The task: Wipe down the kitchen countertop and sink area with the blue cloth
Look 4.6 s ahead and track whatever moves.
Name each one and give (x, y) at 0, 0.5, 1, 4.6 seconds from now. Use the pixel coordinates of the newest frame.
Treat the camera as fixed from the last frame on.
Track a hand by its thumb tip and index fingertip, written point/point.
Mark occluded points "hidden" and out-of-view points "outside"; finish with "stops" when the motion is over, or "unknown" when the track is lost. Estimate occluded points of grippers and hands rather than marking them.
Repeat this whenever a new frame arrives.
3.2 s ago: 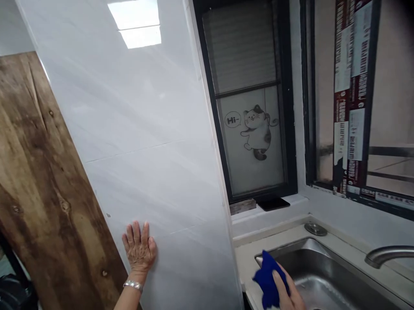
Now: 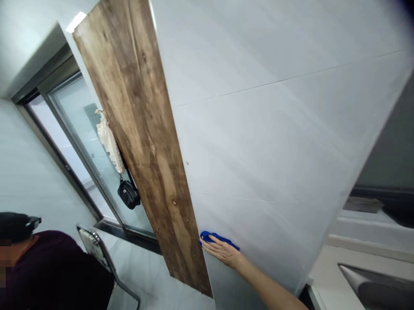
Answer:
blue cloth: (217, 240) (282, 252) (338, 210) (313, 241)
right hand: (216, 252)/(202, 248) (283, 261)/(265, 256) (322, 222)/(331, 205) (316, 240)/(334, 239)

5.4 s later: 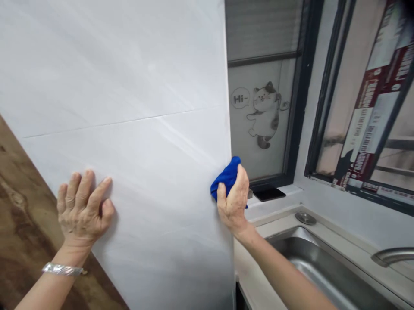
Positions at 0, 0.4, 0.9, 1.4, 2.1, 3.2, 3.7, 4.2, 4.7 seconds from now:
blue cloth: (228, 181) (218, 110) (186, 12) (138, 52) (72, 108) (185, 226) (221, 225) (227, 145) (230, 187)
left hand: (111, 200)/(106, 180) (112, 200)/(108, 181) (111, 202)/(106, 183) (111, 203)/(106, 184) (99, 214)/(78, 197) (143, 248)/(164, 230) (135, 220)/(140, 204) (141, 219)/(141, 203) (142, 220)/(140, 203)
right hand: (221, 184)/(240, 165) (201, 121)/(216, 86) (157, 32)/outside unknown

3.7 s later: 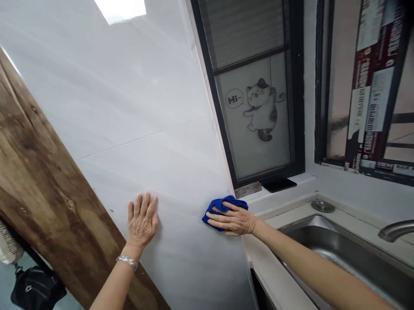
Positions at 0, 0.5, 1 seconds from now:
blue cloth: (224, 213) (215, 145) (225, 179)
right hand: (222, 233)/(208, 223) (208, 171)/(198, 149) (215, 193)/(217, 174)

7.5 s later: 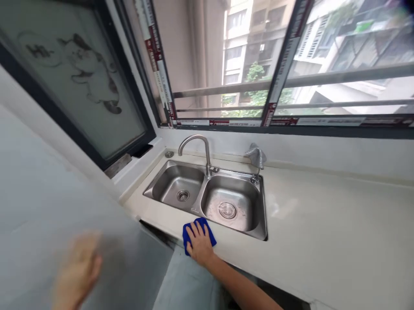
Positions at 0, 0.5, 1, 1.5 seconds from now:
blue cloth: (199, 235) (257, 251) outside outside
right hand: (187, 244)/(187, 227) (254, 267)/(239, 244) (355, 299)/(360, 281) outside

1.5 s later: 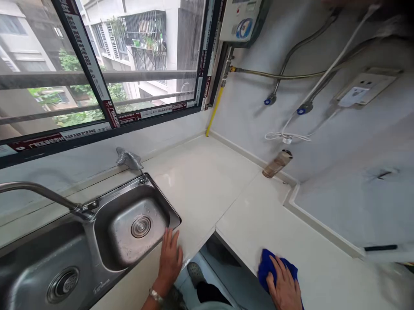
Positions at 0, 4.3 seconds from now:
blue cloth: (277, 274) (321, 237)
left hand: (177, 247)/(178, 232) (230, 176)/(225, 170)
right hand: (270, 273)/(272, 257) (315, 228)/(332, 232)

